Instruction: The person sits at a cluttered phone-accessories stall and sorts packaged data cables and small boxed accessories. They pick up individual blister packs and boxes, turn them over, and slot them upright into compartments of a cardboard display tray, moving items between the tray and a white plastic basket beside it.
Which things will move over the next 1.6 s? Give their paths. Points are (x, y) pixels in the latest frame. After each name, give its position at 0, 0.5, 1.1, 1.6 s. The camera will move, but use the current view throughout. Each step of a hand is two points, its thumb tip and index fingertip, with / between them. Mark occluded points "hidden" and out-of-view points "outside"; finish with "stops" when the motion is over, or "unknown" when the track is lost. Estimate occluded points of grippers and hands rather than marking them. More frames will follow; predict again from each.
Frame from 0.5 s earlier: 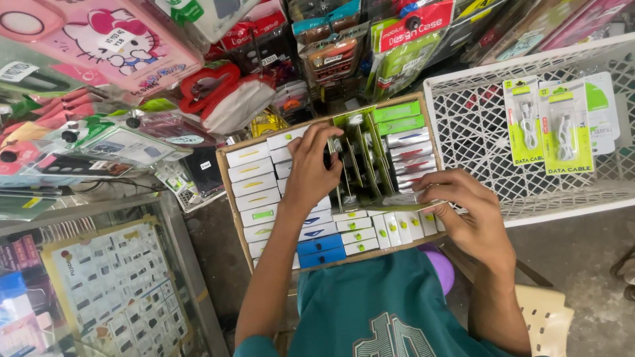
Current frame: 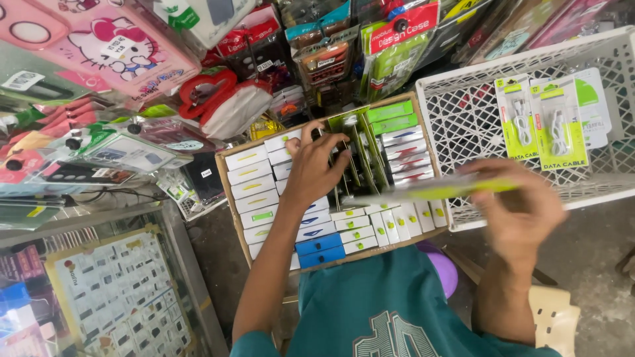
lime-green data cable blister pack: (432, 190) (397, 129) (389, 127) (358, 150)
left hand: (344, 155)/(347, 141) (354, 169)/(342, 148) (338, 157)/(338, 138) (333, 157)/(337, 141)
right hand: (472, 189)/(482, 181) (418, 129)/(442, 133) (404, 125)/(428, 137) (369, 152)/(388, 157)

